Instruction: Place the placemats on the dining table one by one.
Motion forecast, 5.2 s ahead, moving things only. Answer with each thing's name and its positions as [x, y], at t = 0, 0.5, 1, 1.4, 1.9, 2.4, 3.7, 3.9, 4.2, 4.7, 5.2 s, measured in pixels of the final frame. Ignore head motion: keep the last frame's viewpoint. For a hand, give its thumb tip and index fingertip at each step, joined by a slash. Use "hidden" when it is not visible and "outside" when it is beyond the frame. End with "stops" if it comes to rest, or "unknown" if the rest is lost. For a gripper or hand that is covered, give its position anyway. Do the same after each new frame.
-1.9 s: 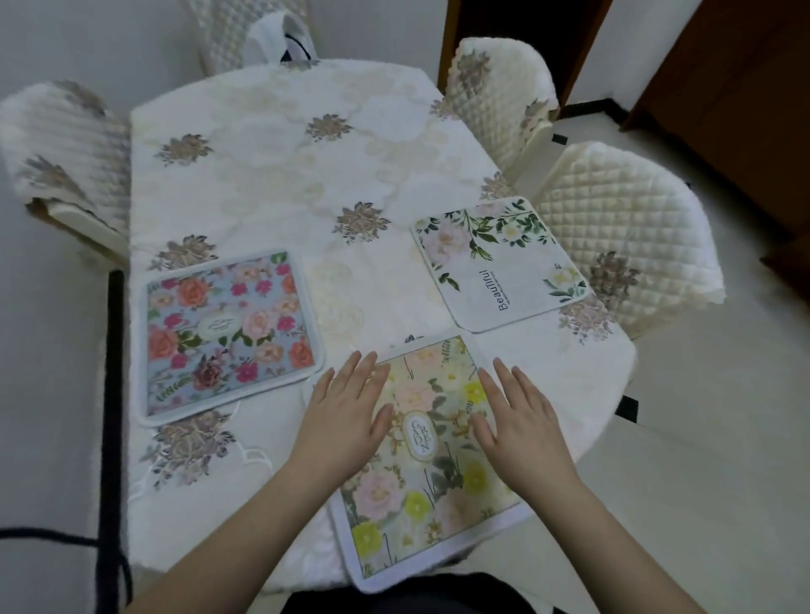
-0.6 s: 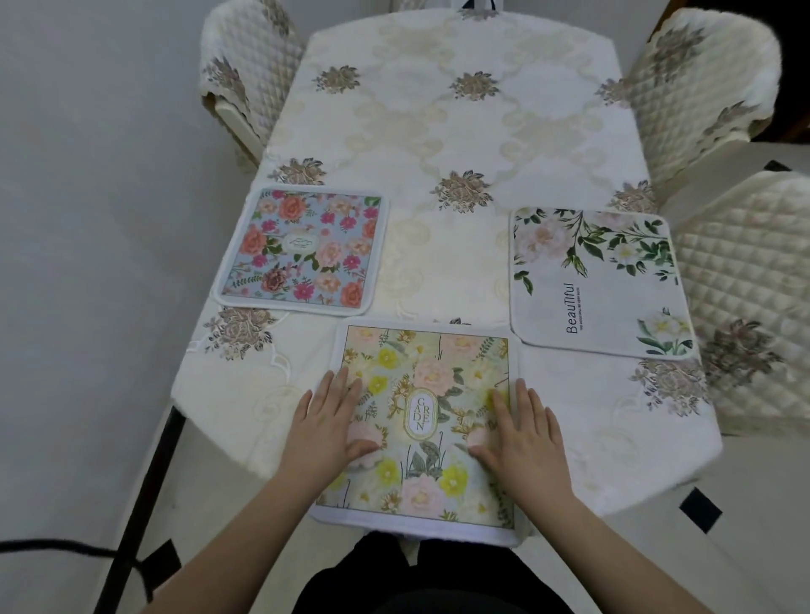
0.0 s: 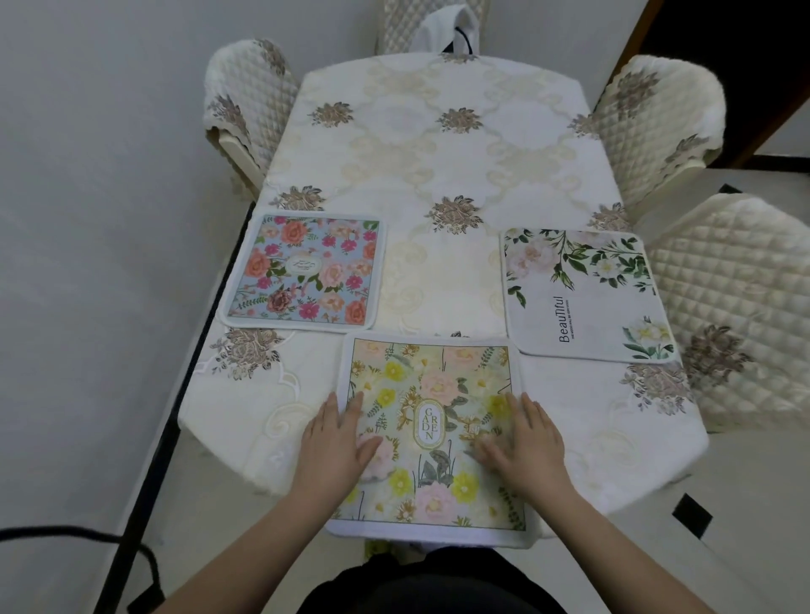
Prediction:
green placemat with yellow and pink flowers: [430, 425] [428, 426] [425, 403] [438, 376] [495, 381] [377, 413] outside outside outside outside outside
left hand: [379, 433]/[357, 389] [357, 433]/[335, 384] [345, 403]/[329, 352] [343, 365]/[326, 307] [386, 385]/[359, 323] [240, 457]/[177, 407] unknown
right hand: [477, 435]/[509, 389] [506, 435]/[522, 401] [509, 422]/[535, 381] [537, 399]/[566, 352] [597, 382]/[616, 332] [483, 365]/[490, 302] outside outside outside outside outside

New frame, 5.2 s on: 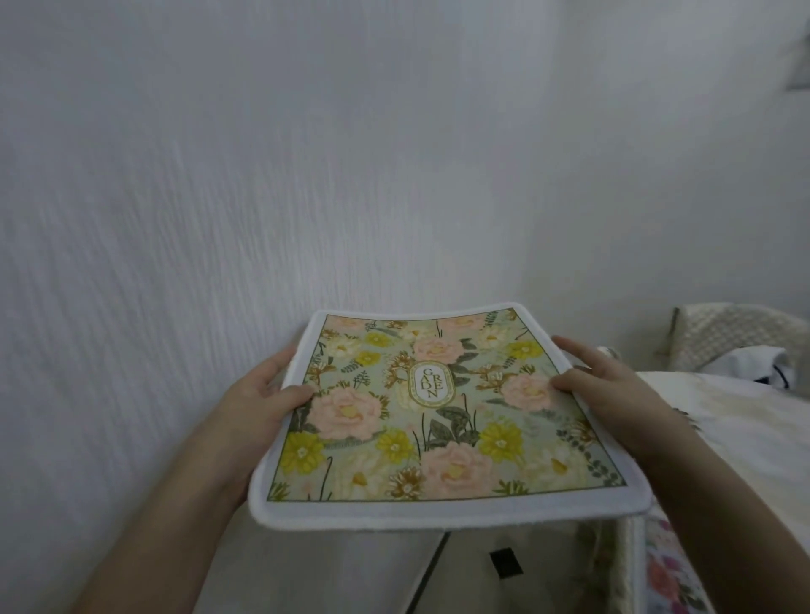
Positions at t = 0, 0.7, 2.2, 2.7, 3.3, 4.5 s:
green placemat with yellow and pink flowers: [432, 386] [554, 352] [610, 327] [620, 314] [663, 323] [714, 437]
left hand: [316, 385]/[320, 347] [473, 333]/[473, 310] [557, 307]/[561, 294] [573, 297]/[575, 285] [621, 308]/[627, 296] [698, 398]/[711, 398]
right hand: [550, 379]/[539, 340] [654, 363]/[651, 333] [677, 341]/[689, 323] [677, 324]/[689, 308] [713, 339]/[730, 321] [724, 465]/[755, 486]

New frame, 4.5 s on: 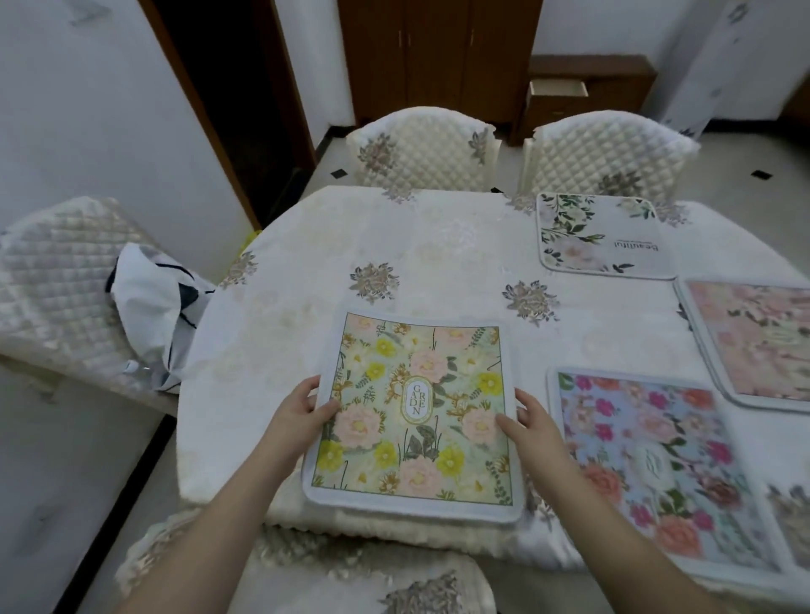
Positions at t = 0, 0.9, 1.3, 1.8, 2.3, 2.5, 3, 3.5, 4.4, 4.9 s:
green placemat with yellow and pink flowers: [416, 401] [411, 425] stops
left hand: [337, 399]/[332, 380] [333, 420]/[335, 397] [327, 424]/[324, 396] [396, 374]/[404, 350] [402, 372]/[408, 348] [403, 372]/[406, 347] [383, 374]/[375, 341] [384, 382]/[382, 355] [343, 419]/[348, 387] [392, 453]/[390, 414]
right hand: [497, 412]/[508, 387] [495, 444]/[497, 423] [501, 439]/[509, 412] [418, 376]/[425, 350] [411, 372]/[420, 345] [413, 371]/[422, 346] [468, 376]/[484, 350] [427, 395]/[438, 372] [478, 439]/[496, 409] [403, 455]/[419, 421]

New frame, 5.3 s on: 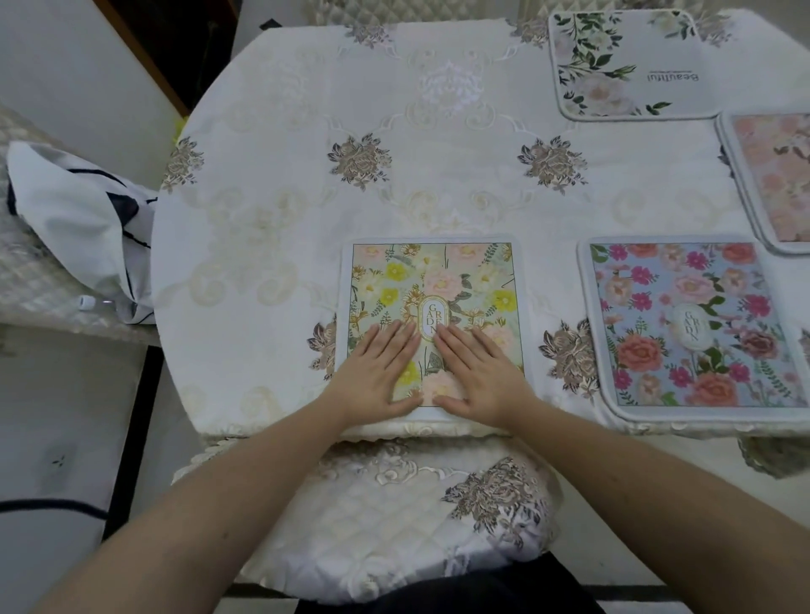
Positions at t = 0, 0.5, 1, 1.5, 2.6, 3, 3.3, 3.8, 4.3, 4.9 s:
left hand: [419, 393]/[413, 333] [369, 403]/[370, 339] [371, 379]/[363, 338] [528, 363]/[528, 302] outside outside outside outside outside outside
right hand: [435, 394]/[441, 338] [498, 392]/[497, 342] [507, 377]/[514, 343] [638, 423]/[684, 382] outside outside outside outside outside outside

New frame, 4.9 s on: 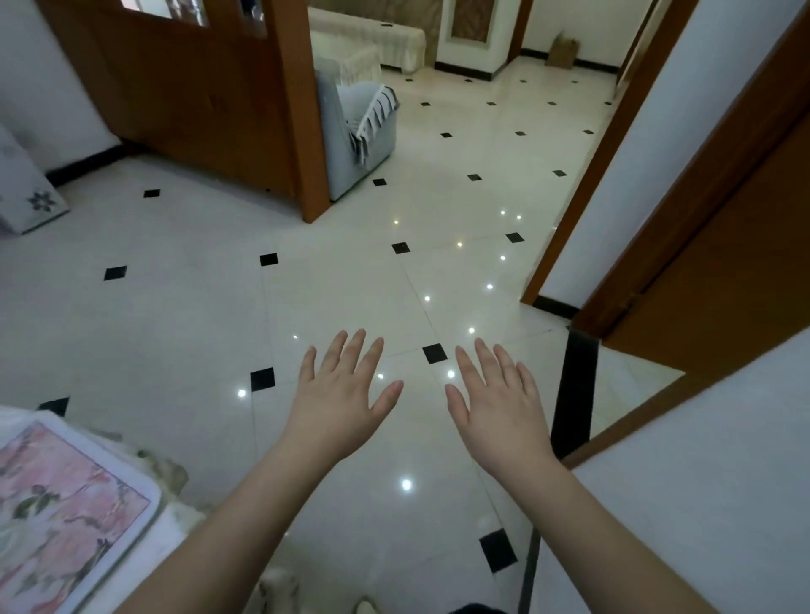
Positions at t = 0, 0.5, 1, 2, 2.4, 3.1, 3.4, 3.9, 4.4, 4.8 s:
pink floral placemat: [44, 525] [44, 525] [44, 525] [44, 525] [44, 525] [44, 525] [44, 525] [44, 525] outside outside
left hand: [396, 378]/[377, 330] [354, 293]/[329, 266] [217, 294]/[177, 280] outside outside [35, 550]/outside [67, 545]/outside [73, 542]/[37, 613] [23, 563]/outside [1, 567]/outside
right hand: [451, 382]/[462, 342] [394, 286]/[393, 258] [267, 272]/[254, 247] outside outside outside outside [7, 490]/outside outside outside

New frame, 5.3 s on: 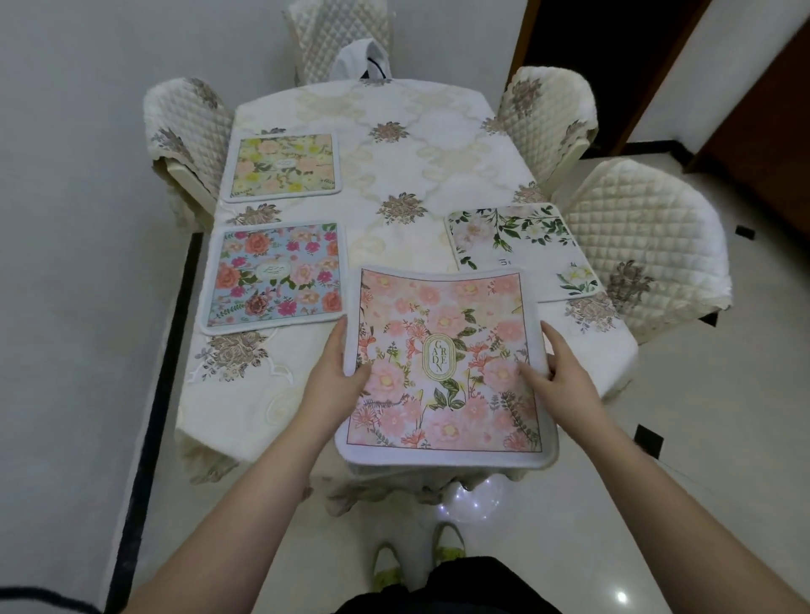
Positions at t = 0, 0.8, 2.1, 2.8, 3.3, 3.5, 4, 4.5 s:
pink floral placemat: [439, 357] [735, 447] outside outside outside outside [793, 114] [748, 67]
left hand: [368, 362]/[344, 312] [644, 389]/[654, 326] outside outside outside [808, 157]/[808, 127] [752, 102]/[744, 79] [724, 58]/[717, 36]
right hand: [517, 361]/[540, 319] outside outside outside outside outside outside [798, 64]/[801, 43]

